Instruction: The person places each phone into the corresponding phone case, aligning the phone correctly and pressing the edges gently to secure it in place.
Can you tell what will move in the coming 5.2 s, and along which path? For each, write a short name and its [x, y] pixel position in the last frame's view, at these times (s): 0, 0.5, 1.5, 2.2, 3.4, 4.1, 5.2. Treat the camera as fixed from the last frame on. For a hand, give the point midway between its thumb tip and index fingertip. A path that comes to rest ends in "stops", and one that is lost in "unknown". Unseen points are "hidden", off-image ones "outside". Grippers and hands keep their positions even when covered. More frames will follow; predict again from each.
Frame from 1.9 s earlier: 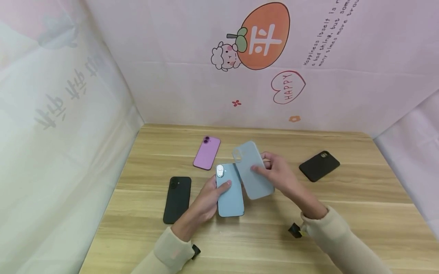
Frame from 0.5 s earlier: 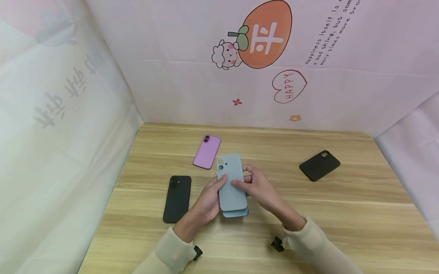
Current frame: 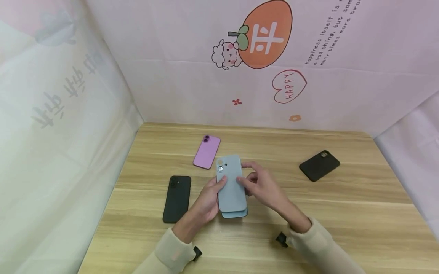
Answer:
light blue phone: [234, 207] [234, 204] [241, 204] [241, 205] [237, 202] [237, 203] [237, 199]
light blue phone case: [231, 184] [235, 191] [241, 202] [241, 205] [237, 202] [237, 203] [237, 199]
left hand: [231, 174] [236, 179] [246, 186] [246, 189] [241, 187] [241, 188] [236, 188]
right hand: [243, 173] [246, 163] [240, 172] [238, 176] [247, 178] stops

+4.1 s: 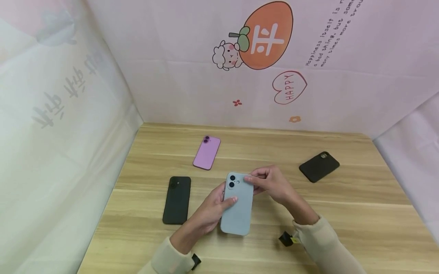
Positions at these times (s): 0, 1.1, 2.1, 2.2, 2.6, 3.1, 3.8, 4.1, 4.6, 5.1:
light blue phone: [237, 204] [237, 200] [235, 200] [236, 203] [240, 212] [237, 198] [237, 198] [236, 196] [233, 189] [234, 191]
light blue phone case: [237, 204] [237, 200] [235, 200] [236, 203] [240, 212] [237, 198] [237, 198] [236, 196] [233, 189] [234, 191]
left hand: [241, 188] [236, 188] [231, 186] [231, 186] [234, 195] [229, 183] [231, 187] [231, 188] [225, 182] [226, 184]
right hand: [249, 181] [249, 179] [246, 196] [247, 198] [248, 204] [250, 194] [253, 193] [252, 189] [259, 181] [258, 183]

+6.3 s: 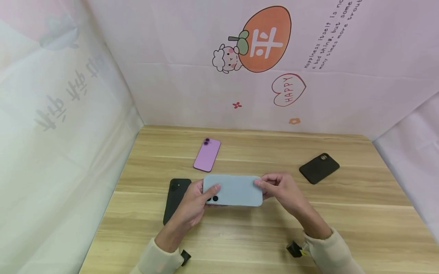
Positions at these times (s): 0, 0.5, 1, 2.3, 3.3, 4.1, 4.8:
light blue phone: [233, 190] [230, 187] [230, 187] [228, 186] [232, 203] [234, 199] [225, 201]
light blue phone case: [233, 190] [230, 187] [230, 187] [228, 186] [232, 203] [234, 199] [225, 201]
left hand: [225, 183] [223, 180] [222, 180] [220, 180] [228, 194] [227, 189] [221, 198]
right hand: [259, 185] [255, 191] [253, 193] [249, 200] [247, 202] [245, 199] [238, 205]

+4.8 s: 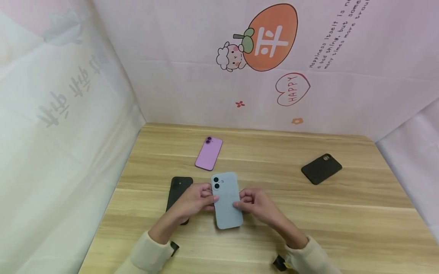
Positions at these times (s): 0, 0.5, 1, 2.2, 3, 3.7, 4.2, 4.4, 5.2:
black phone case: [322, 168] [322, 168] [322, 168] [322, 168] [322, 168] [322, 168] [320, 165] [318, 164] [312, 165]
left hand: [223, 198] [218, 199] [218, 196] [221, 196] [214, 188] [200, 161] [206, 159] [210, 160] [211, 161]
right hand: [240, 204] [234, 203] [234, 202] [233, 204] [238, 198] [306, 168] [328, 169] [327, 165] [317, 166]

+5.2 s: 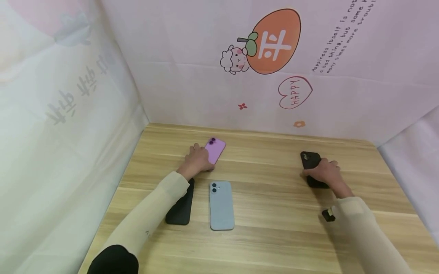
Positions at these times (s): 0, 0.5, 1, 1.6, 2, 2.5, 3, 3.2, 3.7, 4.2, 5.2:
pink phone: [213, 152] [216, 154] [217, 153] [218, 156] [218, 156] [213, 152] [216, 160] [220, 165] [230, 174] [237, 180] [239, 202]
black phone case: [313, 167] [309, 167] [308, 168] [306, 167] [306, 168] [306, 169] [306, 170] [304, 168] [291, 166] [276, 167] [246, 173]
left hand: [212, 162] [211, 159] [213, 158] [218, 158] [219, 156] [216, 152] [224, 158] [228, 162] [237, 167] [243, 171] [245, 169]
right hand: [319, 169] [317, 170] [315, 168] [314, 167] [314, 167] [311, 166] [309, 170] [306, 166] [293, 163] [278, 163] [249, 169]

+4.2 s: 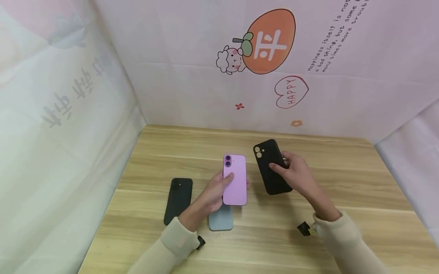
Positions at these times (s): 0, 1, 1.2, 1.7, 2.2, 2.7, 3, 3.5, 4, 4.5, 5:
pink phone: [235, 180] [236, 202] [238, 203] [239, 204] [239, 205] [238, 210] [239, 218] [243, 194] stops
black phone case: [272, 167] [243, 173] [240, 172] [237, 174] [237, 176] [238, 181] [243, 189] stops
left hand: [240, 170] [242, 168] [241, 169] [241, 170] [240, 171] [243, 176] [250, 183] [251, 185] stops
right hand: [275, 163] [246, 169] [243, 169] [242, 169] [249, 166] [254, 159] [249, 158] [247, 161] [247, 163] [248, 164] [253, 165]

